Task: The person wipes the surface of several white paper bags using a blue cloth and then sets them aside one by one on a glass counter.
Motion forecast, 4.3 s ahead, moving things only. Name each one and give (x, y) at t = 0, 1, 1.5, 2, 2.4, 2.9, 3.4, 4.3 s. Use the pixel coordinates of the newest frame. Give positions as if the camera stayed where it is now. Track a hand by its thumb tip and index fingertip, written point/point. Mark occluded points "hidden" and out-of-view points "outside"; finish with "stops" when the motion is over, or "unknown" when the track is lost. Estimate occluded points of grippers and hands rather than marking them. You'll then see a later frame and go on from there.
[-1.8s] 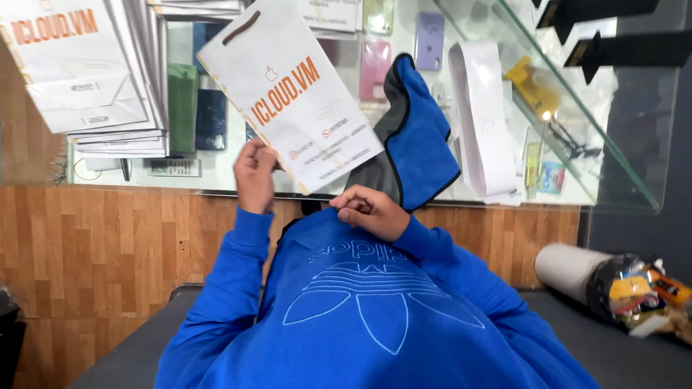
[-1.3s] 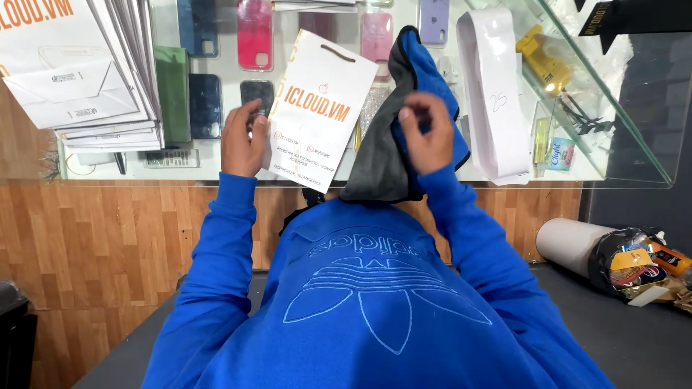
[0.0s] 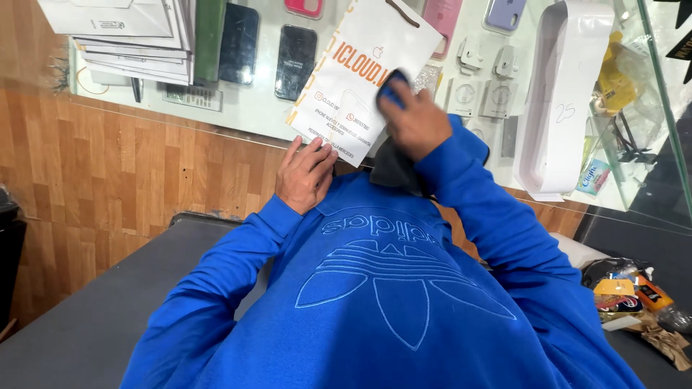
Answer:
white ICLOUD.VM paper bag: (362, 76) (368, 63) (341, 75) (352, 75) (361, 76) stops
blue and grey cloth: (402, 146) (374, 132) (370, 120) (383, 132) (402, 145) (387, 175) (387, 191) (454, 192)
left hand: (333, 166)/(338, 153) (331, 169)/(330, 165) (335, 167)/(336, 153) (333, 166)/(336, 151) (336, 166)/(338, 151) (337, 165)/(340, 153) (338, 163)/(335, 158) (356, 156)/(355, 149)
right hand: (380, 127)/(365, 116) (311, 132)/(297, 124) (355, 43)/(342, 19) (381, 62)/(367, 39) (419, 65)/(409, 42) (388, 121)/(373, 107) (377, 172)/(362, 164) (457, 128)/(467, 112)

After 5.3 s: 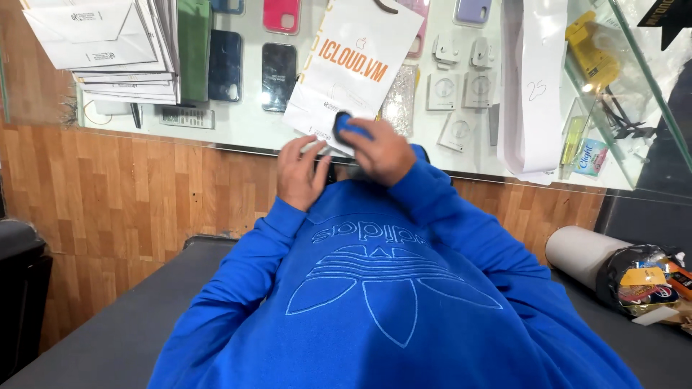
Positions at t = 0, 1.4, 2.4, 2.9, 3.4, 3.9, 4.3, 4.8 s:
white ICLOUD.VM paper bag: (353, 69) (336, 74) (359, 76) (358, 83) (362, 84) (362, 81) (364, 84) (404, 110)
blue and grey cloth: (362, 146) (374, 114) (410, 130) (406, 155) (398, 157) (397, 155) (398, 157) (411, 179)
left hand: (330, 158)/(325, 144) (333, 159)/(336, 147) (340, 161)/(340, 146) (339, 149)/(335, 142) (329, 127)/(306, 99) (333, 126)/(316, 107) (359, 145)/(349, 131) (366, 161)/(395, 153)
right hand: (352, 150)/(340, 140) (355, 42)/(347, 20) (424, 76)/(417, 56) (410, 116)/(401, 102) (384, 126)/(398, 103) (385, 120)/(400, 100) (399, 110)/(402, 91) (407, 118)/(406, 105)

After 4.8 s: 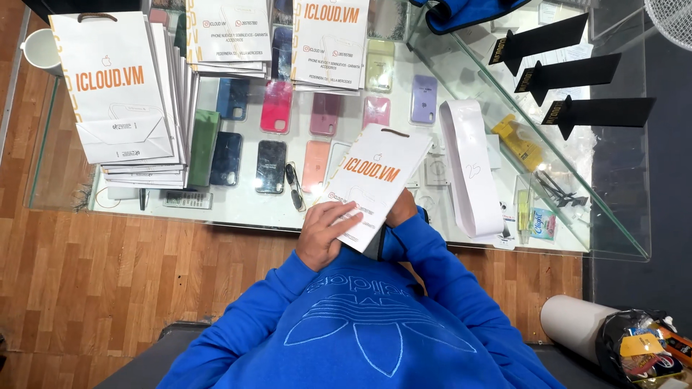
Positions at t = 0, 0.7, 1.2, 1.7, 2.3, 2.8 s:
white ICLOUD.VM paper bag: (370, 184) (361, 181) (356, 172) (355, 170) (339, 67) (336, 15)
blue and grey cloth: (384, 242) (382, 239) (385, 238) (388, 238) (377, 220) (382, 219)
left hand: (340, 225)/(362, 217) (341, 234)/(347, 222) (341, 219)/(326, 191) (316, 197)/(308, 182) (300, 101)/(298, 90) (298, 41)/(304, 32)

